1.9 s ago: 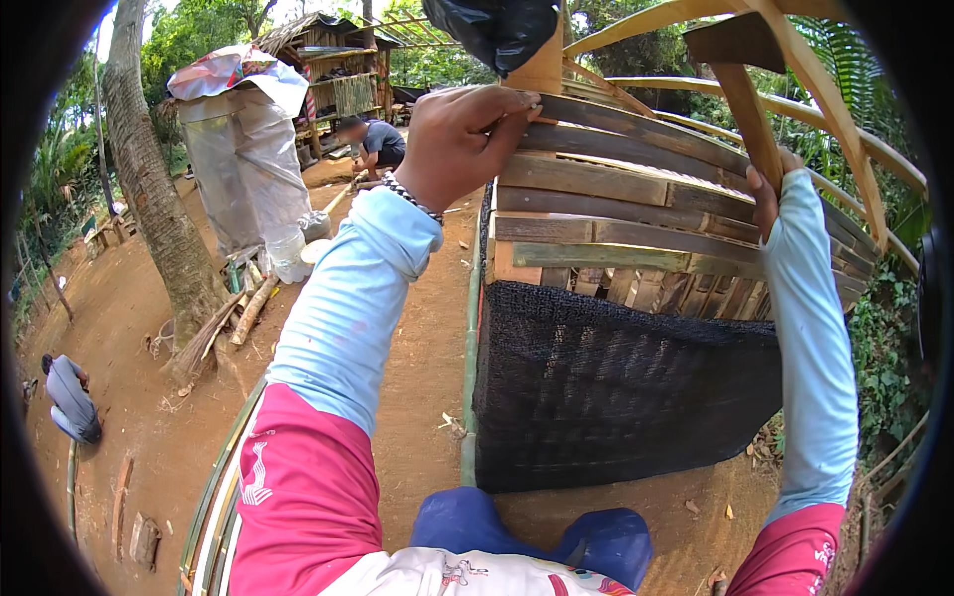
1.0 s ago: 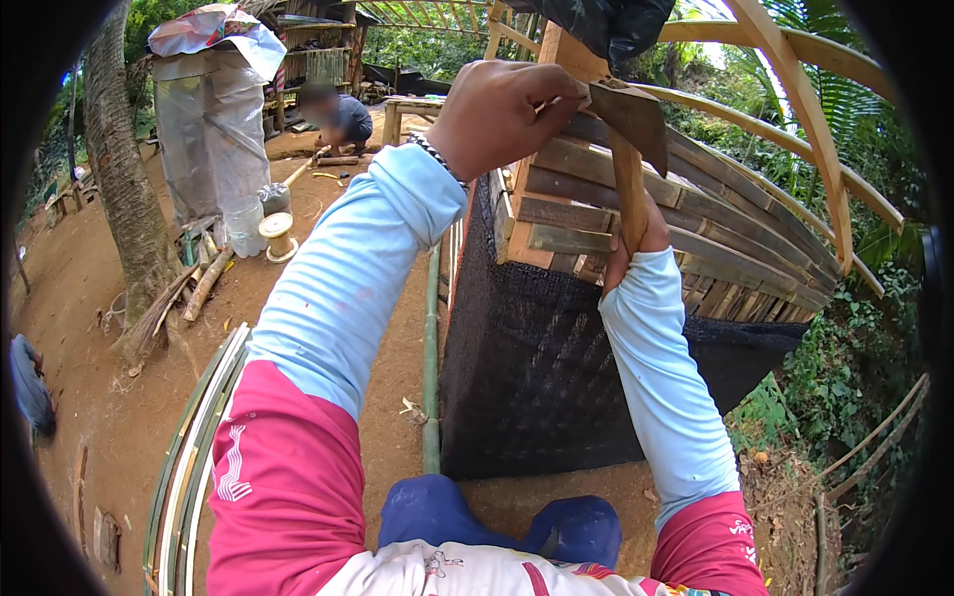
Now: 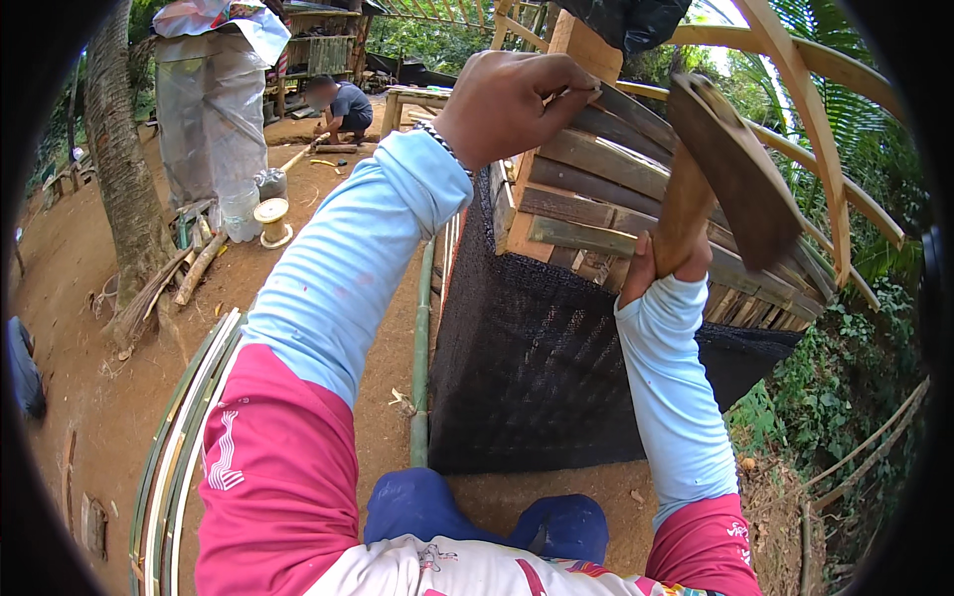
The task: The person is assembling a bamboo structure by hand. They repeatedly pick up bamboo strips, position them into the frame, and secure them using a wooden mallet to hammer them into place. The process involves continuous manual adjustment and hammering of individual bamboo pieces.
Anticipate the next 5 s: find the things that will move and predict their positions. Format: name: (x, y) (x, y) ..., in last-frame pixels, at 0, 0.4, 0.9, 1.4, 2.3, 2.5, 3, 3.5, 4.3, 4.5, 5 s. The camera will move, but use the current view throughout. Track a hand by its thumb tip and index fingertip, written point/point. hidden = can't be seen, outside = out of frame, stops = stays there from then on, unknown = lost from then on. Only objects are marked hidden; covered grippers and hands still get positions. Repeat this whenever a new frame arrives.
wooden-handled hatchet: (704, 171) (634, 148) (645, 151) (808, 189) (779, 164) (772, 151) (774, 135) (771, 131) (745, 120) (746, 118) (745, 110)
long dark bamboo strip: (656, 128) (727, 186) (730, 188) (720, 178) (711, 166) (705, 155) (710, 153) (713, 156) (712, 151) (707, 147) (690, 142)
left hand: (584, 97)/(577, 84) (585, 96)/(575, 82) (588, 99)/(576, 87) (593, 99)/(585, 84) (582, 95)/(585, 81) (588, 94)/(588, 79) (576, 102)/(590, 88) (577, 101)/(584, 89) (721, 194)/(731, 184) (738, 170)/(734, 168) (752, 176)/(741, 177)
right hand: (641, 236)/(667, 196) (642, 226)/(673, 191) (633, 224)/(649, 183) (746, 210)/(771, 209) (752, 212)/(769, 209) (755, 207)/(771, 202) (762, 195)/(778, 189) (759, 183)/(776, 193) (749, 177)/(776, 176) (753, 176)/(777, 175) (752, 178)/(766, 177)

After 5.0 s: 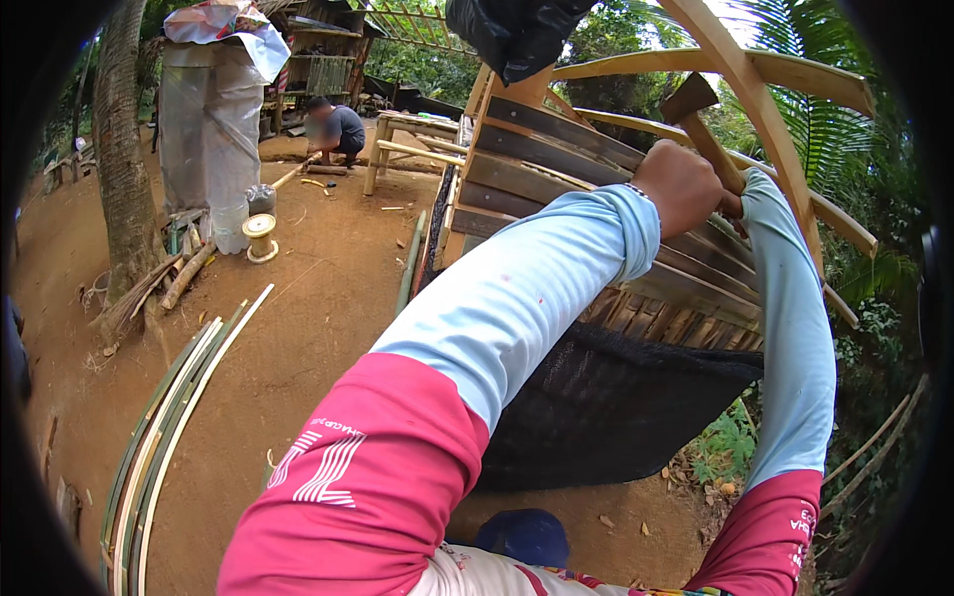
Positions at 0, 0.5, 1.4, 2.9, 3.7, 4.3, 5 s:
wooden-handled hatchet: (704, 131) (687, 132) (674, 99) (701, 159) (709, 135) (708, 177) (646, 144)
long dark bamboo strip: (644, 165) (652, 163) (662, 145) (665, 150) (675, 157) (665, 151) (622, 122)
left hand: (704, 194)/(693, 197) (736, 193)/(742, 197) (724, 189)/(719, 163) (726, 178)/(733, 156) (744, 185)/(746, 167) (733, 174)/(730, 152) (719, 183)/(714, 167)
right hand: (709, 198)/(727, 197) (734, 169)/(723, 137) (698, 128)/(684, 90) (698, 151)/(692, 112) (717, 151)/(711, 109) (709, 154)/(689, 111) (692, 147)/(666, 106)

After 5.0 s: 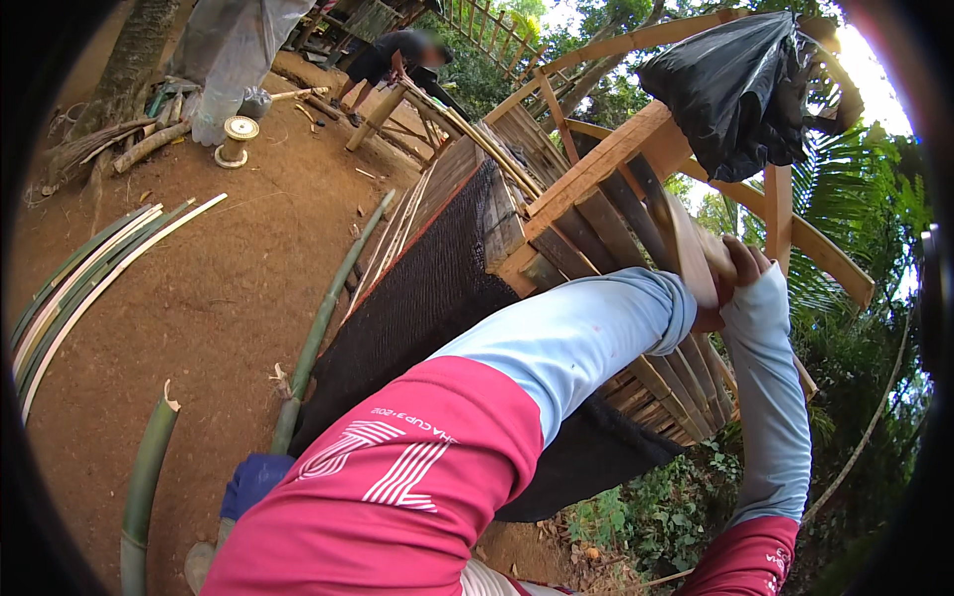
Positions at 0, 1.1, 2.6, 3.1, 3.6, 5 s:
wooden-handled hatchet: (696, 253) (708, 233) (780, 266) (621, 508) (490, 493) (668, 564)
long dark bamboo strip: (662, 216) (688, 256) (669, 260) (714, 400) stops
left hand: (717, 303)/(720, 289) (740, 306)/(746, 294) (712, 315)/(708, 312) (682, 434)/(667, 447) (483, 477)/(479, 496) (584, 586)/outside
right hand: (728, 273)/(731, 236) (715, 270)/(730, 241) (752, 301)/(762, 290) (576, 513)/(585, 507) (464, 521)/(477, 511) outside

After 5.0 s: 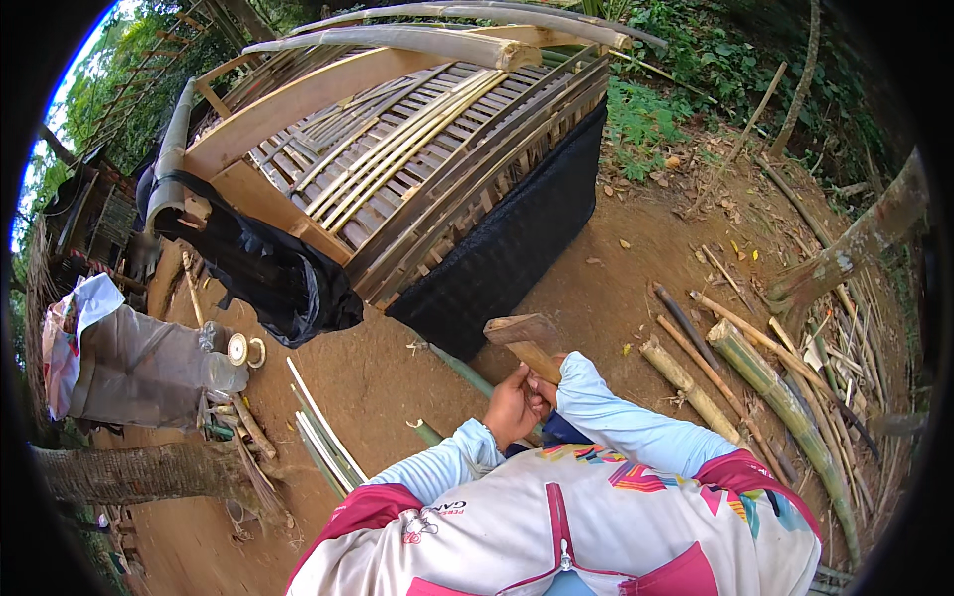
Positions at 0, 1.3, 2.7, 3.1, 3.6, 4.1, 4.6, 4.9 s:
wooden-handled hatchet: (529, 350) (663, 166) (607, 75) (597, 74) (608, 115) (639, 145) (654, 124) (649, 122)
left hand: (520, 365)/(539, 373) (521, 89)/(516, 97) (511, 96)/(505, 103) (508, 96)/(502, 103) (571, 110)/(568, 118) (619, 149)/(626, 159) (642, 135)/(646, 140) (637, 138)/(642, 142)
right hand: (533, 380)/(535, 382) (650, 180)/(648, 177) (592, 72)/(589, 76) (585, 72)/(581, 72) (601, 117)/(593, 119) (627, 152)/(626, 157) (641, 138)/(645, 146) (641, 136)/(642, 145)

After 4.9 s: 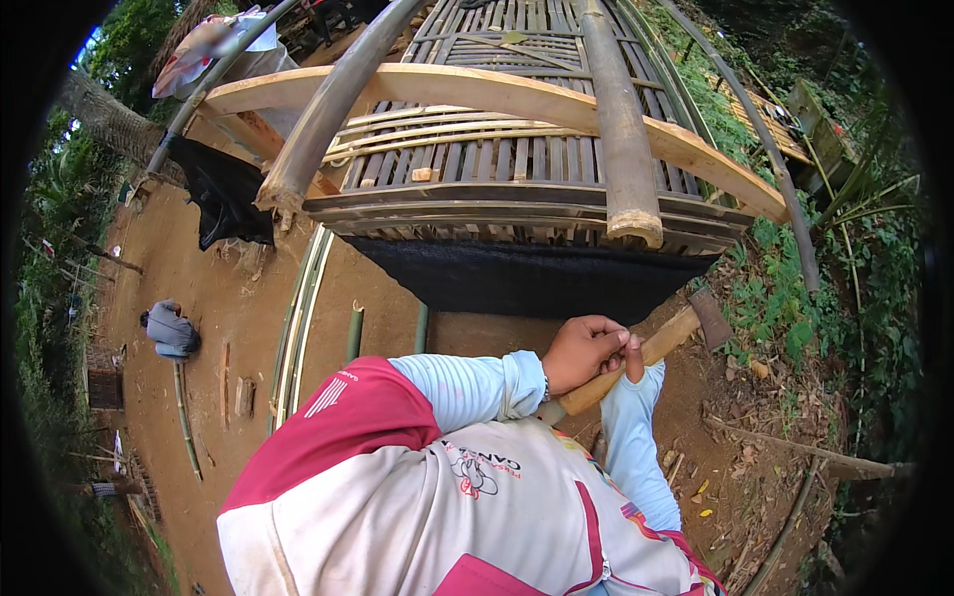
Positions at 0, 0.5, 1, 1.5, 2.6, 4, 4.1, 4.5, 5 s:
wooden-handled hatchet: (669, 337) (661, 368) (686, 338) (704, 343) (749, 247) (745, 247) (746, 239) (760, 236) (754, 221)
long dark bamboo strip: (529, 192) (529, 192) (529, 192) (529, 192) (529, 192) (546, 85) stops
left hand: (626, 334)/(630, 342) (496, 330)/(496, 334) (624, 315)/(619, 314) (672, 305)/(667, 302) (706, 230)/(715, 234) (745, 209)/(742, 206) stops
right hand: (635, 337)/(631, 344) (632, 378)/(635, 381) (676, 366)/(686, 371) (702, 375)/(709, 377) (723, 247)/(721, 244) (724, 263)/(729, 256) (725, 259)/(735, 251) (738, 249)/(758, 236) (735, 237)/(755, 220)

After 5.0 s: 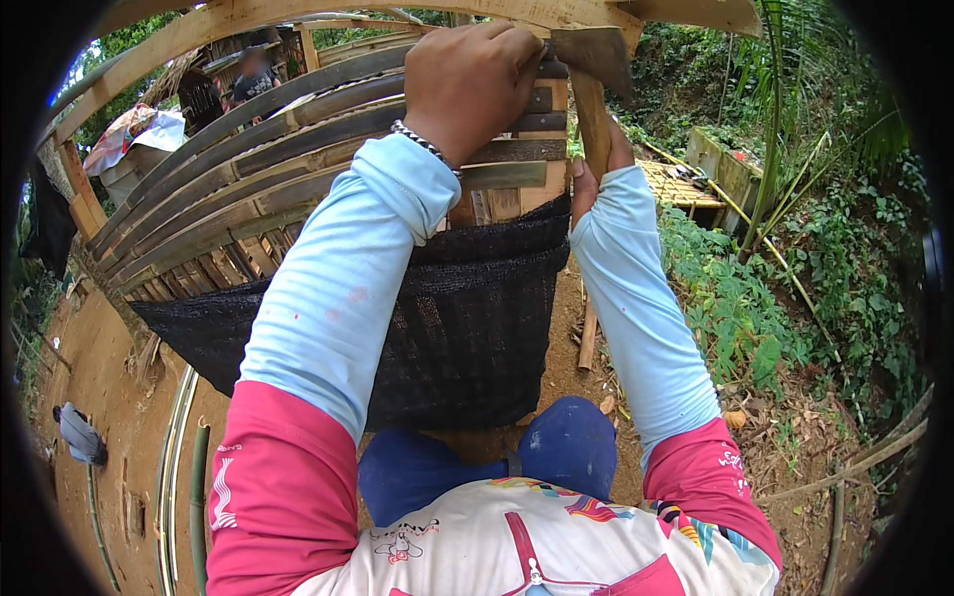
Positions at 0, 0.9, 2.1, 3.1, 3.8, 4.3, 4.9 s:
wooden-handled hatchet: (590, 101) (645, 187) (592, 106) (581, 103) (582, 109) (637, 120) (593, 100)
left hand: (535, 55)/(526, 53) (532, 54)/(521, 49) (502, 44)/(478, 37) (503, 43)/(479, 36) (503, 41)/(480, 34) (505, 39)/(481, 34) (506, 40)/(487, 33)
right hand: (574, 150)/(594, 104) (605, 230)/(622, 211) (573, 191)/(594, 155) (563, 186)/(592, 143) (562, 192)/(586, 158) (586, 193)/(605, 164) (565, 186)/(595, 149)

